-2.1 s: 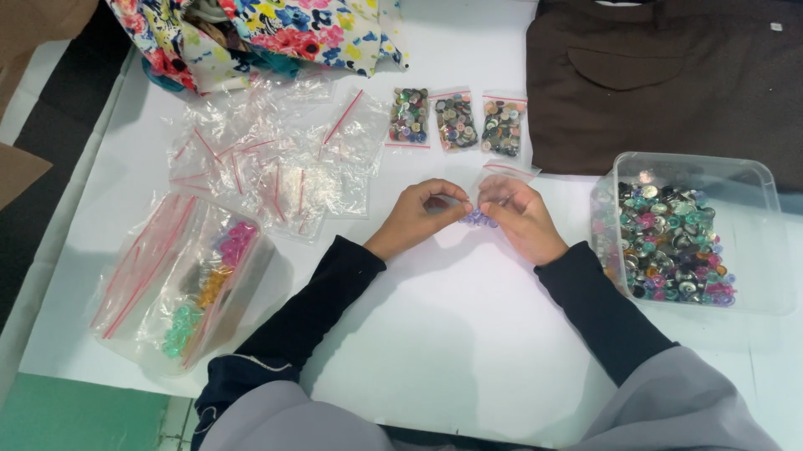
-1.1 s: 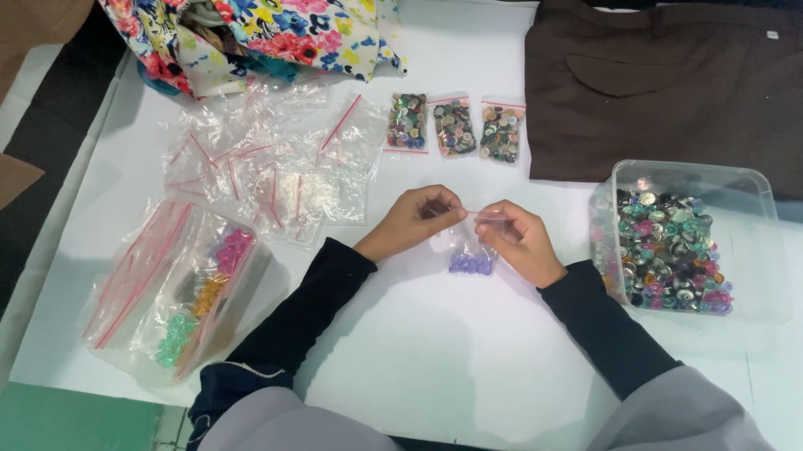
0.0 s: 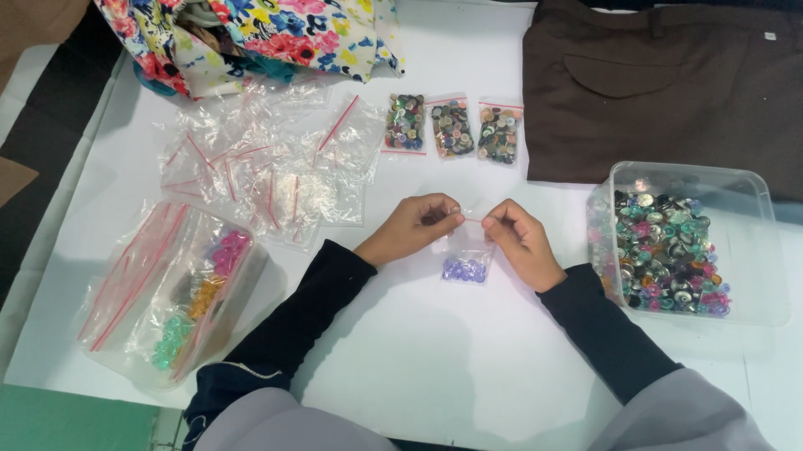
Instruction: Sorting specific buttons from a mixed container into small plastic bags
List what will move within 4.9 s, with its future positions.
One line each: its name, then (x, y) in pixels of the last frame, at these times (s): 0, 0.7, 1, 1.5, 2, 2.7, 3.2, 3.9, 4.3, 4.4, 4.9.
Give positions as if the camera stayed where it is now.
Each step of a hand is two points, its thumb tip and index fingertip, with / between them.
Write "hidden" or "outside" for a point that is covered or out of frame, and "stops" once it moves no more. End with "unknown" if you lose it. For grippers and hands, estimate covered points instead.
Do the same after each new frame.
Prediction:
small zip bag of purple buttons: (468, 251) (465, 244) (464, 241) (417, 249) (193, 245) (169, 313) (171, 317) (183, 309) (179, 322) stops
left hand: (461, 218)/(460, 222) (454, 213)/(449, 217) (455, 210)/(452, 212) (377, 248)/(378, 247) (110, 286)/(76, 267) (62, 355)/(51, 380) (97, 368)/(80, 353) (137, 363)/(101, 329) (174, 329)/(177, 316) (252, 319)/(257, 314) (372, 272)/(374, 256)
right hand: (489, 219)/(486, 230) (495, 212)/(486, 226) (495, 212)/(482, 220) (415, 243)/(417, 246) (143, 242)/(155, 243) (134, 303)/(103, 282) (141, 282)/(88, 267) (125, 319)/(85, 319) (135, 286)/(115, 280) (181, 262)/(171, 261) (381, 259)/(372, 244)

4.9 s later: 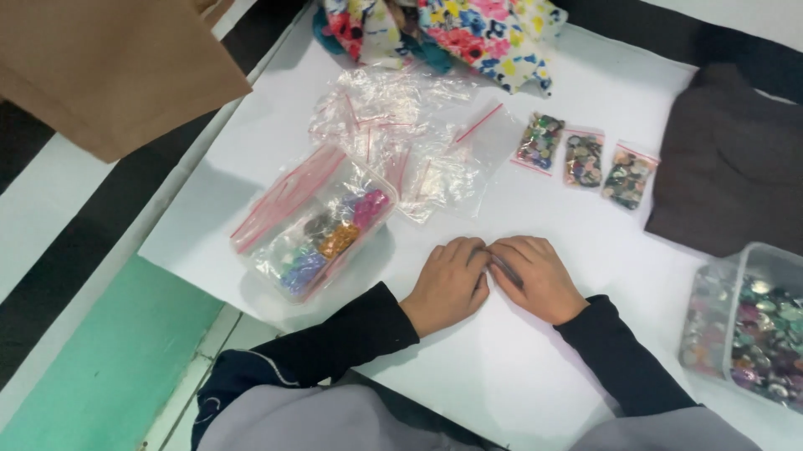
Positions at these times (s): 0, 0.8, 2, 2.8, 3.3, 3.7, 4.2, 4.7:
left hand: (483, 277)/(488, 263) (752, 351)/(771, 337) (720, 316)/(749, 304) outside outside outside outside (780, 328)/(789, 327)
right hand: (492, 268)/(487, 251) (733, 418)/(733, 405) (783, 358)/(780, 330) outside outside (794, 348)/(793, 333) outside outside

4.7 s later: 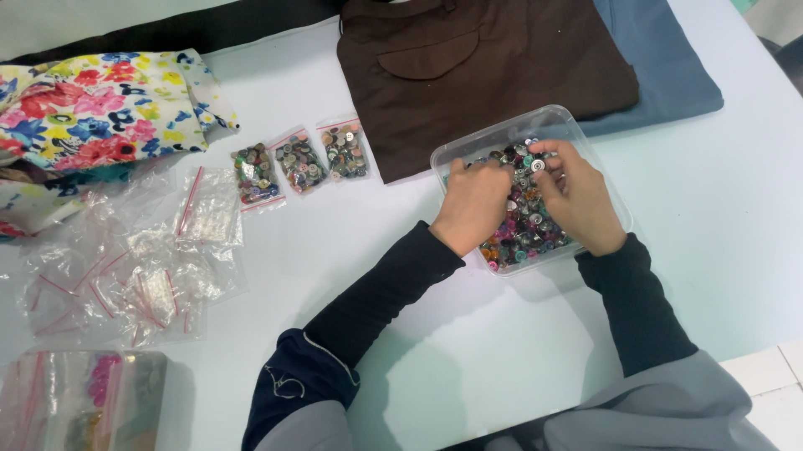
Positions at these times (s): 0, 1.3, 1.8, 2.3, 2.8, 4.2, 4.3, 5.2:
dark round button: hidden hidden hidden (491, 166) (383, 231) (375, 239) stops
dark round button: hidden hidden hidden (524, 180) (412, 300) (401, 230) stops
left hand: (498, 190)/(503, 184) (523, 165)/(528, 148) (527, 162)/(533, 149) (486, 169)/(489, 160) (373, 240)/(377, 231) (365, 247)/(364, 241) (365, 246)/(362, 242) (372, 244)/(361, 229)
right hand: (539, 176)/(533, 150) (522, 203)/(520, 190) (515, 196)/(518, 186) (518, 186)/(526, 179) (405, 317)/(397, 308) (393, 238)/(392, 233) stops

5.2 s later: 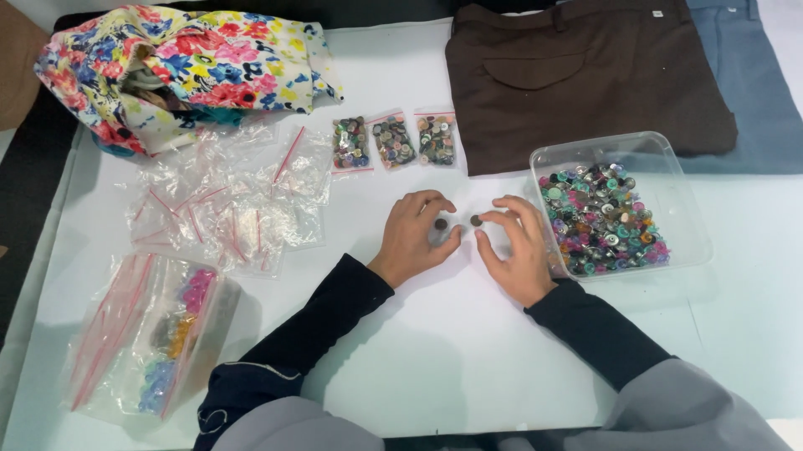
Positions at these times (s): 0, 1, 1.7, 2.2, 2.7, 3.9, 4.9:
dark round button: hidden hidden hidden hidden (609, 196) (391, 224) (380, 230)
dark round button: hidden hidden hidden hidden (625, 188) (423, 249) (408, 225)
left hand: (458, 227)/(452, 210) (565, 200)/(566, 204) (560, 193)/(571, 187) (576, 196)/(585, 180) (623, 201)/(638, 180) (392, 232)/(389, 223) (380, 240)/(379, 222)
right hand: (479, 229)/(482, 219) (599, 210)/(580, 204) (591, 211)/(590, 198) (582, 229)/(581, 228) (620, 180)/(611, 184) (429, 258)/(422, 255) (408, 233)/(407, 221)

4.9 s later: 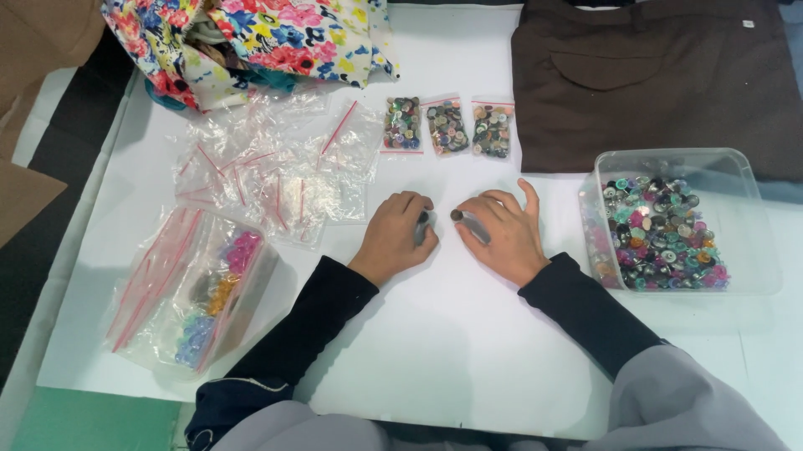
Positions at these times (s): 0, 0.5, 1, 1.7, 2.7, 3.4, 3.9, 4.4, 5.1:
dark round button: hidden hidden hidden hidden hidden hidden (699, 168) (503, 226) (502, 229)
dark round button: hidden hidden hidden hidden (709, 234) (705, 242) (718, 200) (524, 294) (530, 234)
left hand: (430, 226)/(431, 208) (528, 212)/(533, 192) (633, 257)/(642, 237) (658, 211)/(652, 215) (716, 237)/(721, 216) (715, 226)/(719, 223) (699, 172)/(711, 163) (499, 236)/(503, 229) (500, 236)/(501, 228)
right hand: (459, 224)/(460, 211) (536, 272)/(535, 275) (651, 260)/(653, 212) (689, 224)/(684, 208) (746, 221)/(698, 199) (738, 220)/(706, 204) (734, 201)/(740, 190) (541, 295)/(536, 289) (533, 234)/(537, 232)

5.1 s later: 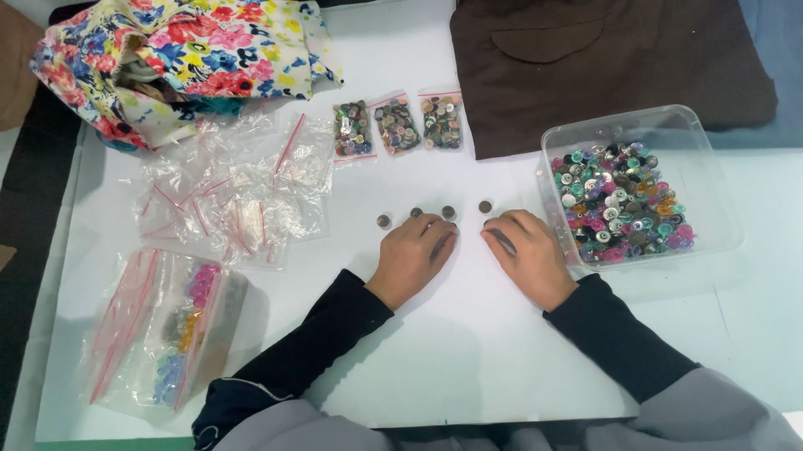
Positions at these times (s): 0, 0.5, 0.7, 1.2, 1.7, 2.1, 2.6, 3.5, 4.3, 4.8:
dark round button: (484, 229) (487, 223) (490, 221) (495, 216) stops
dark round button: hidden hidden hidden hidden hidden hidden hidden hidden (666, 158) (442, 217)
dark round button: hidden hidden hidden hidden hidden hidden hidden (666, 179) (661, 168) (499, 261)
left hand: (451, 238)/(451, 229) (451, 237)/(451, 230) (451, 238)/(451, 231) (464, 239)/(464, 224) (599, 204)/(609, 180) (602, 194)/(603, 183) (597, 183)/(608, 174) (654, 182)/(656, 174) (664, 162)/(671, 149) (443, 226)/(443, 213)
right hand: (482, 232)/(485, 229) (487, 233)/(484, 229) (492, 229)/(490, 225) (491, 232)/(491, 225) (654, 166)/(652, 151) (633, 203)/(617, 173) (638, 195)/(635, 182) (675, 182)/(665, 149) (653, 177)/(658, 161) (495, 269)/(498, 261)

